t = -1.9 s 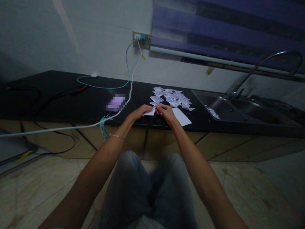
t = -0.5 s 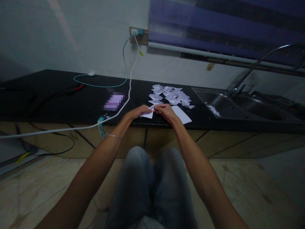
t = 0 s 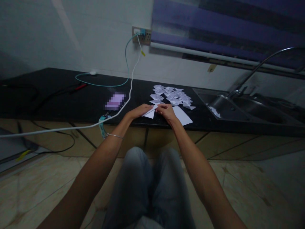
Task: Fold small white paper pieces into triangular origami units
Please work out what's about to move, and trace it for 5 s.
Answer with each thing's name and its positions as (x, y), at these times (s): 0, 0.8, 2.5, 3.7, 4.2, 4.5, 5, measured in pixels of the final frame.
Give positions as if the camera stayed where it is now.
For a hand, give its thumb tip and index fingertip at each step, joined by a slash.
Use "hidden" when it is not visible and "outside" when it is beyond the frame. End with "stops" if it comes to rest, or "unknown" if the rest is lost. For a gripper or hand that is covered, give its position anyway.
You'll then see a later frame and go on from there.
small folded white paper: (151, 113) (152, 111) (156, 114) (153, 108) stops
left hand: (155, 106)/(153, 113) (155, 106)/(153, 113) (154, 114)/(152, 116) (151, 109)/(147, 113) (155, 108)/(151, 109) (155, 97)/(153, 110) (153, 105)/(154, 109)

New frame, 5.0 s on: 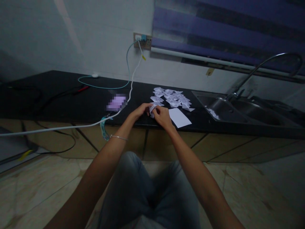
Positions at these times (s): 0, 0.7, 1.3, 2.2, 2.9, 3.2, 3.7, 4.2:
small folded white paper: (152, 109) (156, 105) (155, 102) (151, 106) (153, 104) (152, 103) stops
left hand: (153, 106)/(154, 110) (159, 100)/(158, 109) (159, 98)/(158, 107) (153, 99)/(153, 110) (156, 103)/(153, 111) (155, 102)/(153, 111) (156, 105)/(152, 112) (155, 106)/(151, 112)
right hand: (153, 109)/(153, 113) (157, 105)/(155, 105) (156, 104)/(155, 105) (153, 105)/(154, 107) (156, 101)/(155, 109) (154, 103)/(154, 110) (153, 105)/(155, 113) (155, 102)/(156, 111)

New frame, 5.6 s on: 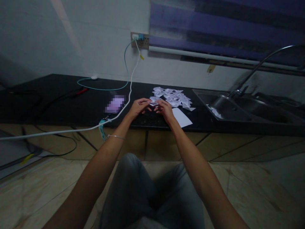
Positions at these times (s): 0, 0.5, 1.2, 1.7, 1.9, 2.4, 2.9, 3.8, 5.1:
left hand: (151, 103)/(152, 102) (150, 104)/(151, 101) (151, 103)/(152, 102) (151, 104)/(151, 101) (151, 103)/(150, 100) (151, 103)/(149, 104) (152, 104)/(151, 108) (153, 105)/(151, 110) (149, 99)/(150, 106)
right hand: (157, 101)/(156, 102) (157, 101)/(156, 102) (156, 103)/(155, 102) (155, 103)/(153, 102) (155, 102)/(154, 102) (155, 103)/(155, 104) (153, 105)/(153, 107) (153, 107)/(155, 104) (155, 103)/(154, 105)

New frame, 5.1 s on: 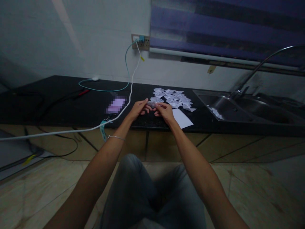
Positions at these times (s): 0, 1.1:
left hand: (150, 100)/(151, 107) (151, 107)/(151, 103)

